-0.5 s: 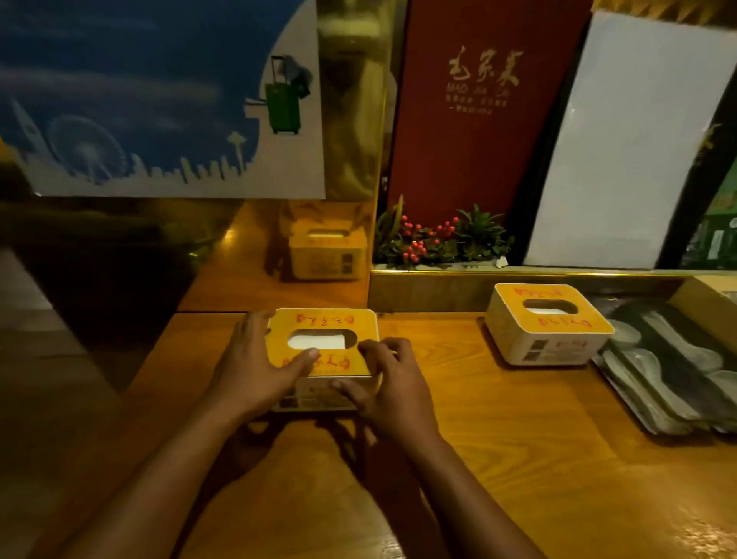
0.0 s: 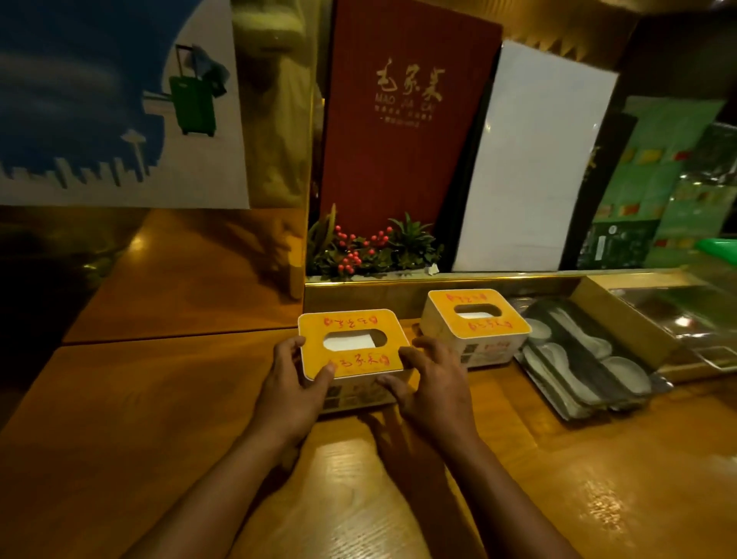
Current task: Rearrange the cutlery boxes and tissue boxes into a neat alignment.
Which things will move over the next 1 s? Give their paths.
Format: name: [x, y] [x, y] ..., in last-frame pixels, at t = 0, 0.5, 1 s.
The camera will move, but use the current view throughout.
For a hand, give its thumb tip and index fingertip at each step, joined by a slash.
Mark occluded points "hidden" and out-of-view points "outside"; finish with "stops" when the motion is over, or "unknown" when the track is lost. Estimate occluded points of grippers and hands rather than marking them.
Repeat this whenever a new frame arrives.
white tissue box with yellow lid: [352, 356] [396, 330] [401, 328]
left hand: [331, 366]/[307, 338] [376, 334]/[352, 315] [377, 333]/[355, 312]
right hand: [382, 375]/[401, 349] [419, 343]/[435, 325] [424, 342]/[439, 321]

